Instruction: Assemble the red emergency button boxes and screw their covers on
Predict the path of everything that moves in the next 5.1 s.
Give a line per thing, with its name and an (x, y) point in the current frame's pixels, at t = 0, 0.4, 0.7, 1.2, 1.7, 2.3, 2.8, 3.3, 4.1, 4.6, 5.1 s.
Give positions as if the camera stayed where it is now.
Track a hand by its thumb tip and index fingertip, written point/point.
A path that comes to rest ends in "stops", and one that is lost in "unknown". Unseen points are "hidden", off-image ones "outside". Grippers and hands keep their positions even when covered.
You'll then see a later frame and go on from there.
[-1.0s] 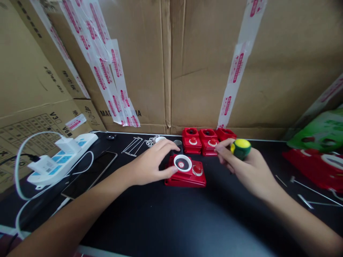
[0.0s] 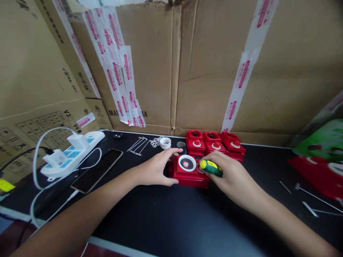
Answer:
green and yellow screwdriver: (211, 168) (215, 165) (232, 159) (205, 204) (202, 202) (201, 201) stops
red box cover with white ring: (192, 168) (192, 165) (202, 156) (188, 208) (188, 206) (189, 205) (189, 204) (189, 202) stops
clear round disc: hidden hidden hidden (185, 163) (186, 163) (179, 139) (181, 142) hidden hidden hidden hidden
black button insert with red centre: (186, 165) (186, 165) (186, 165) (186, 165) (186, 165) (186, 165) (186, 165) (186, 165) (187, 164) (178, 143) (179, 146)
left hand: (179, 184)/(186, 152) (179, 183)/(184, 150) (179, 182)/(183, 150) (182, 164)/(187, 152) (188, 168)/(189, 166) (181, 139)/(182, 133) (183, 143)/(184, 138) (185, 145)/(186, 140) (187, 163)/(185, 160) (180, 147)/(181, 145) (180, 149)/(182, 148)
right hand: (207, 169)/(202, 167) (209, 165)/(204, 165) (221, 158)/(215, 152) (216, 202)/(196, 200) (213, 203)/(197, 198) (210, 203)/(199, 199) (210, 203)/(200, 199) (209, 200)/(200, 196) stops

